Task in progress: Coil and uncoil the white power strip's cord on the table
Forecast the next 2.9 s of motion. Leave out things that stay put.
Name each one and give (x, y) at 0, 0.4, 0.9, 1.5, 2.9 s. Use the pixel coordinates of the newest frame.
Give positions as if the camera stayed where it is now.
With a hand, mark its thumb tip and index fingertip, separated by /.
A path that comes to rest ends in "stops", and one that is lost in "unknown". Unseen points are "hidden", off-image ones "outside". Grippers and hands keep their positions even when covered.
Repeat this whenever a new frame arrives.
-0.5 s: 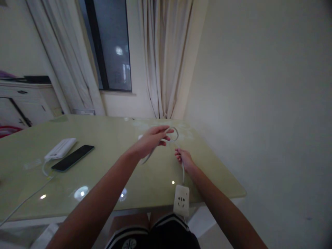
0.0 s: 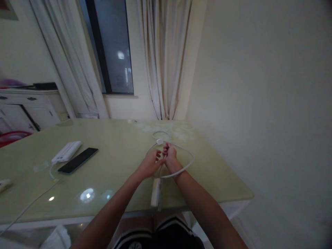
white power strip with cord: (156, 190) (154, 177) (151, 179) (153, 181) (167, 152)
left hand: (165, 158)/(165, 156) (156, 154)/(156, 159) (147, 152)/(146, 155) (164, 145)/(164, 150) (179, 168)/(180, 165)

